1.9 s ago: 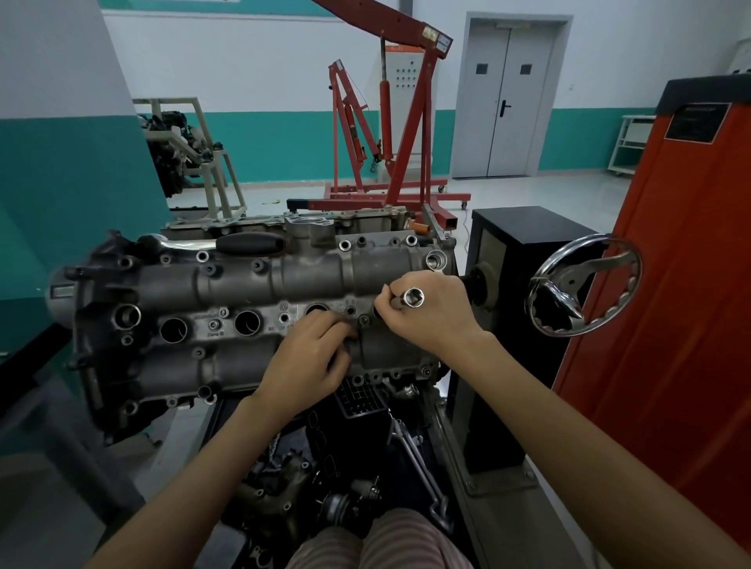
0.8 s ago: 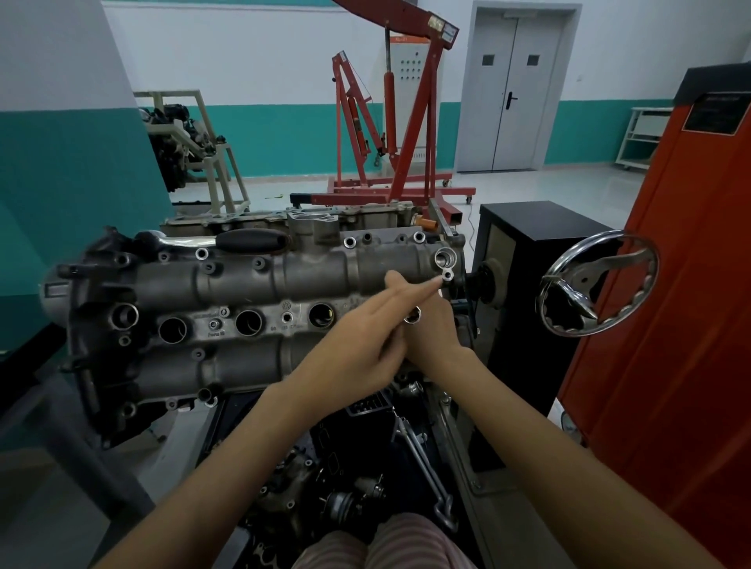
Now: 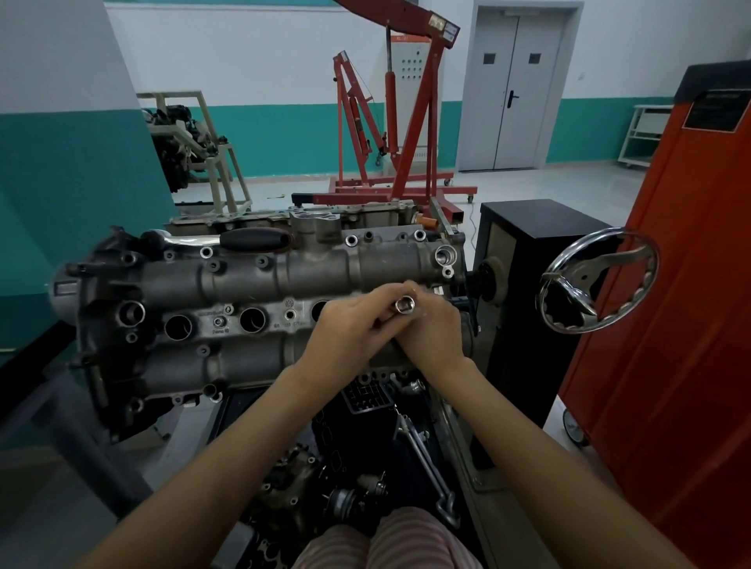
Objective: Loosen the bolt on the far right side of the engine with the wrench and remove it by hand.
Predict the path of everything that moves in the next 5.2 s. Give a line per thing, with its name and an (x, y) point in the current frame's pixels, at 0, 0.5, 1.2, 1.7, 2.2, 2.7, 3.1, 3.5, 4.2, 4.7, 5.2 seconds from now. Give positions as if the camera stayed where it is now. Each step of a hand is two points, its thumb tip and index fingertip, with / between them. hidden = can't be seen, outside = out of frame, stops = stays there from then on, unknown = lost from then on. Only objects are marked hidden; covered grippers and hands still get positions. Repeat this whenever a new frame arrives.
chrome socket extension bar: (404, 305) (410, 312) (412, 292) (409, 307) (405, 302) (410, 308) (411, 305) (405, 307) (409, 303) (403, 301) (404, 290)
left hand: (416, 310)/(409, 292) (418, 313)/(415, 297) (417, 299)/(421, 284) (415, 311)/(415, 292) (416, 305)/(392, 304) (403, 315)/(417, 283) (416, 319)/(421, 285) (419, 313)/(398, 300) (408, 309)/(388, 308) (411, 300)/(379, 314) (405, 301)/(382, 308)
right hand: (394, 294)/(401, 302) (399, 320)/(401, 329) (406, 299)/(412, 320) (400, 323)/(405, 325) (380, 305)/(395, 299) (390, 308)/(402, 313) (391, 304)/(400, 308) (384, 307)/(397, 314) (390, 312)/(401, 303) (393, 313)/(400, 317) (389, 313)/(404, 322)

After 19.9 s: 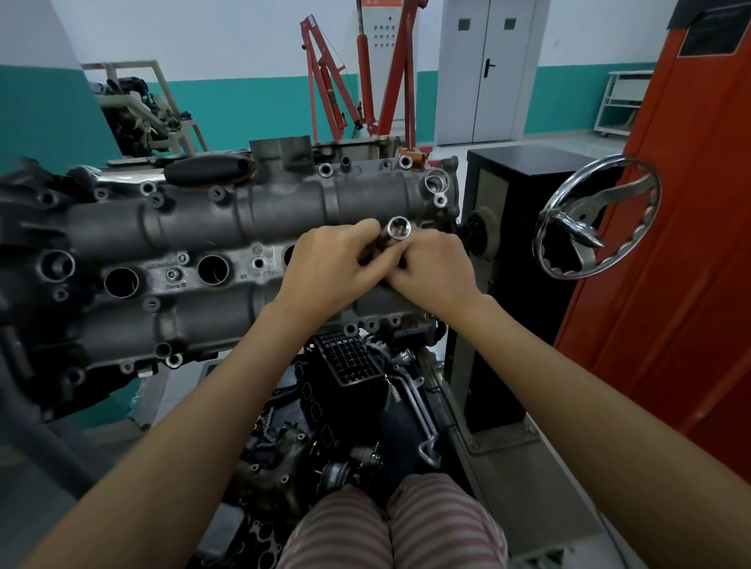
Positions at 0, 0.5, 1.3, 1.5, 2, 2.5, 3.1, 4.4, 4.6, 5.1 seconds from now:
left hand: (402, 237)/(365, 251) (399, 236)/(365, 250) (397, 237)/(370, 240) stops
right hand: (378, 253)/(386, 259) (375, 251)/(387, 255) (378, 251)/(392, 254) (376, 251)/(391, 250) (379, 251)/(391, 241) (377, 252)/(385, 251) (381, 254)/(390, 253) (375, 253)/(392, 247) (377, 249)/(388, 253) (372, 253)/(389, 253)

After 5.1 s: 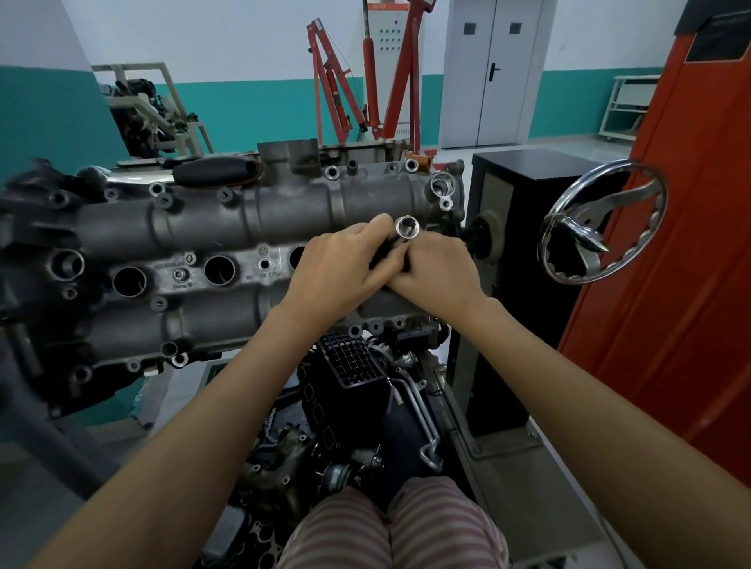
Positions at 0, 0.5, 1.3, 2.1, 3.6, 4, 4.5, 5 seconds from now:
left hand: (404, 240)/(380, 245) (405, 240)/(377, 240) (403, 243)/(379, 246) (404, 239)/(380, 243) (398, 240)/(377, 252) (409, 241)/(377, 246) (408, 238)/(369, 257) (407, 238)/(370, 254)

